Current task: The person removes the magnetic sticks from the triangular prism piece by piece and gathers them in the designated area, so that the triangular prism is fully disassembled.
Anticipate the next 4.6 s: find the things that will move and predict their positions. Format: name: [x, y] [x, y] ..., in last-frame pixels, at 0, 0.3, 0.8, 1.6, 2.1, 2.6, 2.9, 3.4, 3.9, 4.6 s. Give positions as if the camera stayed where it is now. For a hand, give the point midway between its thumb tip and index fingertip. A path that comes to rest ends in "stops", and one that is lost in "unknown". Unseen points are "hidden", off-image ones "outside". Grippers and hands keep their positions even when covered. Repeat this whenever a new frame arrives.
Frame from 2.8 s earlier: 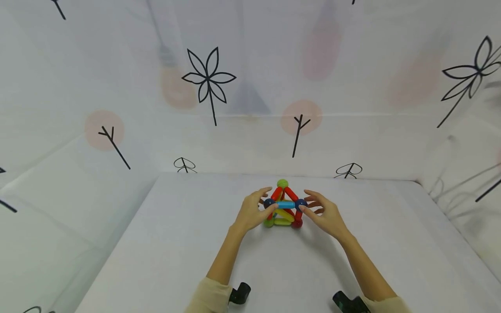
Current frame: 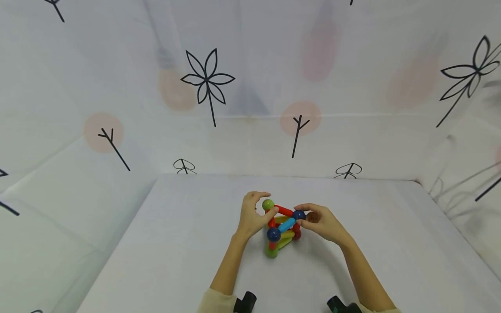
left hand: [282, 204] [287, 212] [287, 216] stops

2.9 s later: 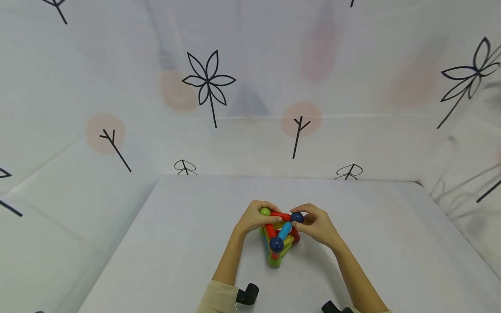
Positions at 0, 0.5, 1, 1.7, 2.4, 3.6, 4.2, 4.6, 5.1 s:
dark blue magnetic ball: [297, 218] [296, 217] [299, 223] [290, 230] [305, 221] [313, 200] [313, 202] [348, 230] [348, 230]
left hand: [287, 217] [287, 217] [287, 217] [287, 217] [286, 215] [282, 240] [287, 248] [282, 241] [276, 232]
right hand: [301, 219] [300, 217] [301, 217] [303, 212] [318, 204] [322, 196] [324, 198] [326, 201] [323, 206]

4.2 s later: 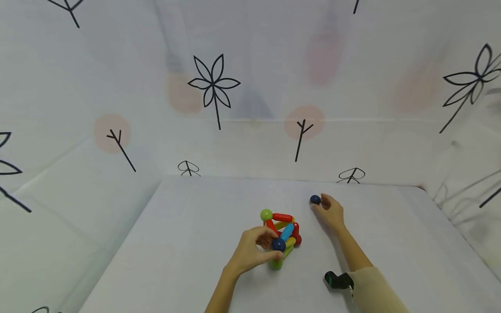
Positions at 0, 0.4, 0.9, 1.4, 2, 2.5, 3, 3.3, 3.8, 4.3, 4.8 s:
magnetic triangular prism: [281, 236] [280, 233] [281, 228] stops
dark blue magnetic ball: [315, 200] [370, 232] stops
short light blue magnetic stick: [287, 232] [286, 229] [284, 224] [283, 222] [283, 223] [282, 223] [280, 222] [281, 222] [281, 224] [280, 224] [294, 218]
left hand: [289, 249] [284, 242] [278, 233] [279, 229] [279, 228] stops
right hand: [326, 200] [328, 204] [325, 208] [307, 213] [295, 218] [296, 219] [293, 221] [290, 225] [291, 226] [289, 226] [304, 221]

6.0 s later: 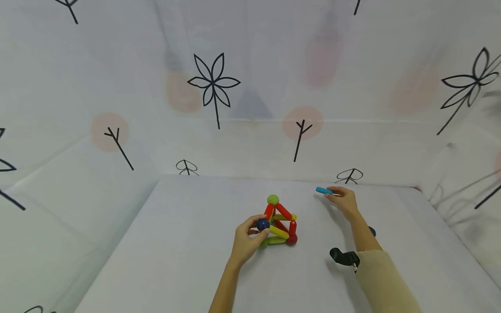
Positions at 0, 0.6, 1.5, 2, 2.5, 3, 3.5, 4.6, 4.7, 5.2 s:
short red magnetic stick: [284, 212] [284, 212] [284, 212] [284, 212] [284, 212] [283, 212] [284, 211] [287, 200] stops
right hand: [335, 193] [332, 195] [337, 195] [330, 200] [303, 207] [295, 214] [291, 214] [297, 199] stops

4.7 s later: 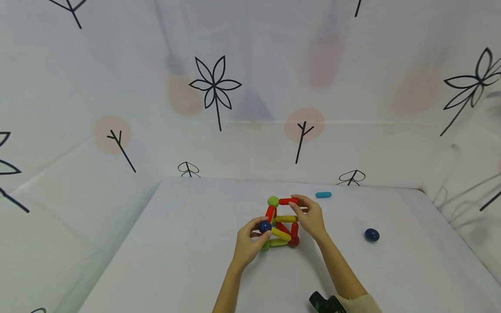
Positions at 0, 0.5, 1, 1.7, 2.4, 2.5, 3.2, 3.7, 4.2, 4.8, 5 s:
short red magnetic stick: [288, 202] [289, 201] [288, 202] [288, 202] [321, 195] [325, 197] [325, 200] [323, 198] stops
left hand: [276, 227] [276, 227] [273, 213] [282, 200] stops
right hand: [298, 201] [298, 201] [298, 201] [299, 203] [332, 196] [337, 198] [339, 200] [337, 197] [338, 195] [337, 200] [327, 205]

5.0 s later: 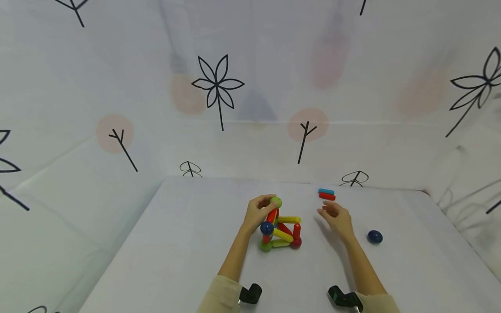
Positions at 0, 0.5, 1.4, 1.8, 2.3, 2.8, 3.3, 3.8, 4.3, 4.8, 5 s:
magnetic triangular prism: [279, 229] [280, 229] [279, 229] [280, 235] [282, 240] stops
long yellow magnetic stick: [290, 219] [289, 219] [288, 219] [288, 219] [289, 218] [290, 219] [291, 213] [301, 209] [342, 203] [363, 199] [362, 201]
left hand: [284, 201] [283, 201] [278, 212] [281, 224] [278, 228] stops
right hand: [329, 206] [307, 218] [300, 219] [303, 216] [301, 213] [302, 215] [304, 214] [318, 210] [360, 204] [381, 198] [382, 201]

